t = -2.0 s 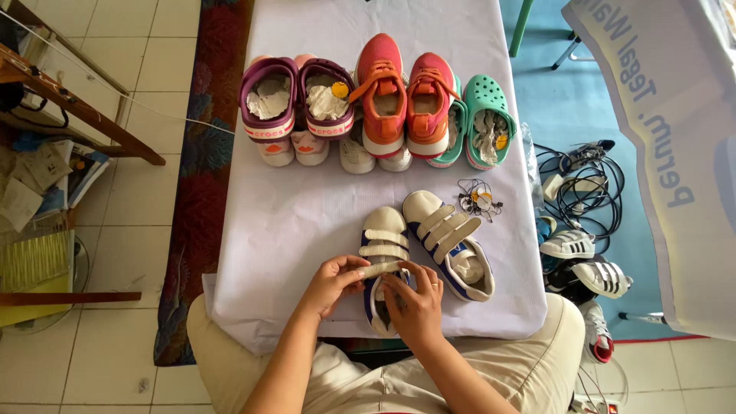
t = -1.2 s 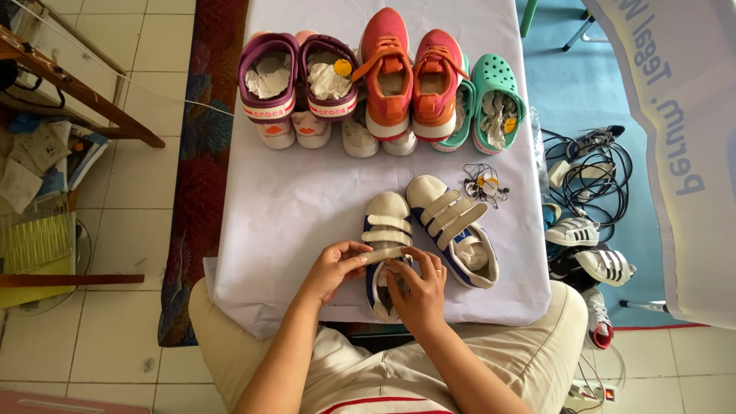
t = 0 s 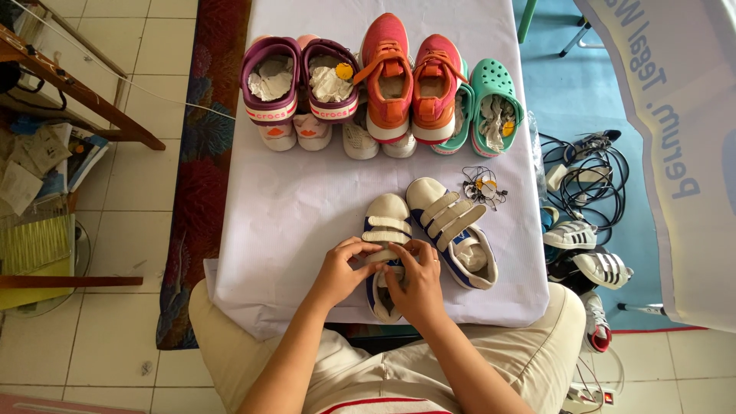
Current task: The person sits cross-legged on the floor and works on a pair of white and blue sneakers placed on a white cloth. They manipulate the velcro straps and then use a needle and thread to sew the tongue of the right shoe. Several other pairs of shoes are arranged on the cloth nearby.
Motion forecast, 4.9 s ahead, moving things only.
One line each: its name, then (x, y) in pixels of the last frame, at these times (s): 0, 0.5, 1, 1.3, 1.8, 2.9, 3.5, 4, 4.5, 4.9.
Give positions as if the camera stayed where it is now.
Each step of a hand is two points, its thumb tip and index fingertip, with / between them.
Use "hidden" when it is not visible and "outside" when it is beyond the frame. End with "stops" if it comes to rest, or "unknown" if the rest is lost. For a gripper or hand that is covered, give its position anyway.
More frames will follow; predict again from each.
left hand: (386, 264)/(383, 249) (380, 267)/(383, 252) (384, 264)/(384, 248) (392, 263)/(388, 250) (392, 263)/(388, 253) (368, 249)/(361, 248) (392, 220)/(387, 235) (381, 231)/(375, 241) (375, 234)/(369, 241) (386, 232)/(381, 230)
right hand: (387, 267)/(390, 247) (391, 263)/(393, 254) (401, 266)/(405, 256) (400, 267)/(403, 262) (402, 265)/(402, 264) (401, 265)/(401, 264) (400, 252)/(399, 246) (383, 263)/(390, 255) stops

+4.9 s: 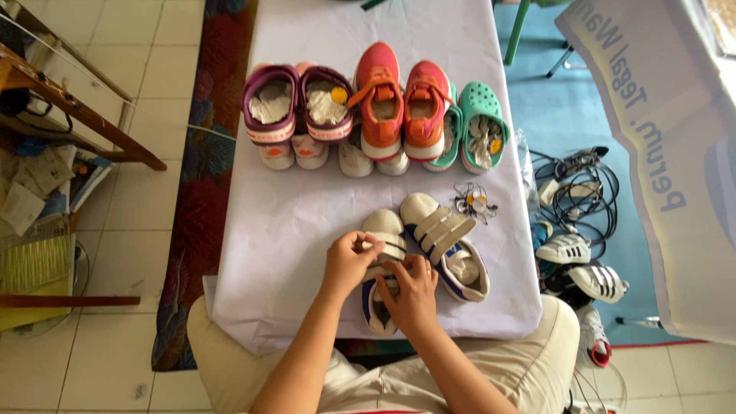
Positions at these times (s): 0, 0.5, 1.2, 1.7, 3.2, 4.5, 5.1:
left hand: (381, 245)/(376, 243) (379, 249)/(378, 243) (379, 250)/(378, 243) (377, 252)/(374, 247) (376, 253)/(372, 255) stops
right hand: (377, 278)/(387, 269) (379, 276)/(383, 266) (378, 275)/(383, 264) (378, 276)/(384, 265) (377, 275)/(386, 268) (378, 274)/(391, 262) (378, 276)/(381, 254)

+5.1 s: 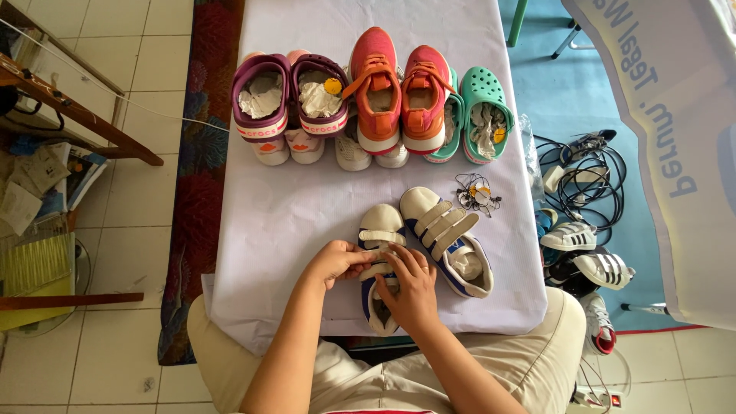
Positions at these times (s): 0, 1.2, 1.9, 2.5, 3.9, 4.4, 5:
left hand: (374, 255)/(370, 257) (377, 251)/(372, 256) (375, 253)/(370, 255) (374, 256)/(367, 261) (370, 259)/(358, 261) (374, 229)/(370, 239) (387, 233)/(384, 244)
right hand: (378, 276)/(382, 254) (378, 274)/(385, 267) (379, 276)/(388, 266) (380, 275)/(386, 265) (383, 277)/(384, 249) (382, 275)/(402, 241) (375, 271)/(405, 229)

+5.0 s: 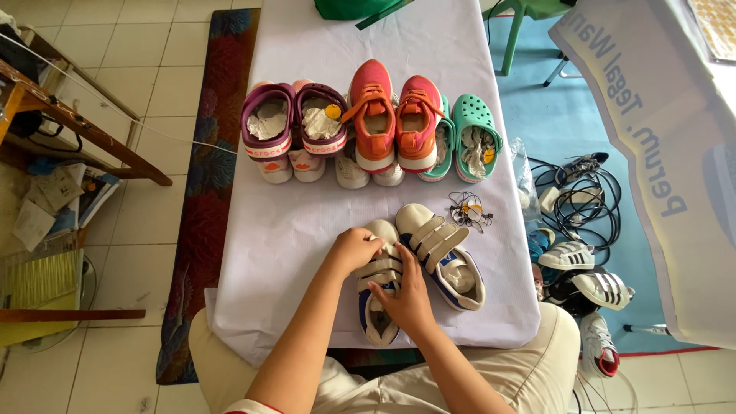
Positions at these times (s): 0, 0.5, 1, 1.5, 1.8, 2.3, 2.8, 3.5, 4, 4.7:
left hand: (382, 246)/(379, 256) (369, 248)/(370, 259) (373, 249)/(373, 256) (369, 249)/(370, 259) (370, 251)/(369, 263) (371, 254)/(368, 266) (372, 258)/(363, 272) (363, 258)/(359, 249) (377, 262)/(379, 257) (383, 280)/(377, 285)
right hand: (370, 282)/(399, 242) (372, 281)/(395, 248) (372, 283)/(377, 256) (371, 281)/(381, 258) (371, 282)/(381, 258) (371, 284)/(385, 258) (372, 283)/(389, 252) (374, 279)/(394, 253) (389, 286)/(393, 272) (395, 282)/(391, 279)

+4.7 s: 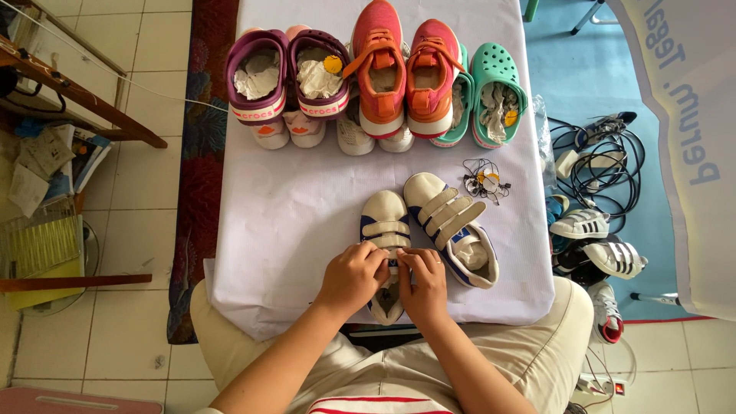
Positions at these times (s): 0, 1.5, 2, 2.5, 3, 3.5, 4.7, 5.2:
white and blue velcro sneaker: (385, 254) (386, 255) (348, 236) (332, 234) stops
white and blue velcro sneaker: (451, 228) (451, 228) (445, 231) (415, 236) (404, 240) stops
left hand: (388, 256)/(382, 260) (382, 287)/(376, 233) (336, 261)/(335, 216) (319, 256)/(320, 215) (386, 261)/(389, 227) (391, 259)/(391, 248) (406, 248)/(373, 213) (411, 247)/(383, 222)
right hand: (401, 259)/(397, 256) (484, 244)/(484, 229) (469, 253)/(477, 233) (430, 267)/(435, 254) (411, 265)/(426, 246) (416, 264)/(418, 248) stops

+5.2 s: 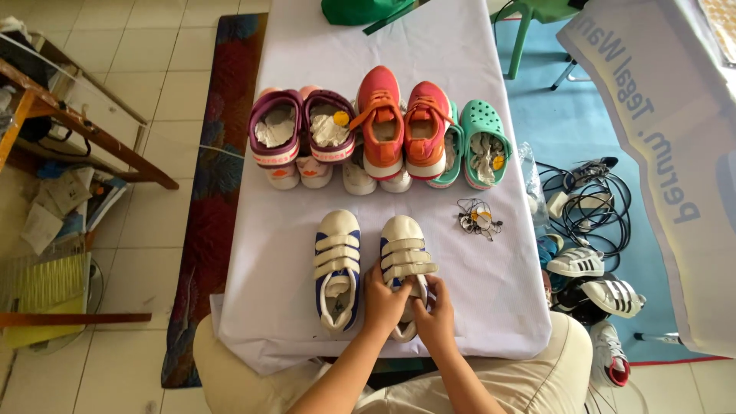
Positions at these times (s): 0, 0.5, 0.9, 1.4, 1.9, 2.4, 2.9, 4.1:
white and blue velcro sneaker: (405, 273) (414, 270) (417, 271) (407, 271) (408, 279) (403, 276) (422, 275) (424, 297)
left hand: (411, 278)/(385, 255) (416, 296)/(380, 248) (408, 290)/(386, 247) (400, 283)/(379, 244) (402, 289)/(384, 257) (407, 294)/(388, 248) (411, 314)/(412, 239) (454, 332)/(446, 291)
right hand: (419, 300)/(422, 280) (414, 297)/(439, 275) (421, 294)/(448, 273) (412, 297)/(435, 268) (419, 298)/(425, 291) (445, 285)/(454, 259) (446, 282)/(445, 256) (460, 275)/(457, 270)

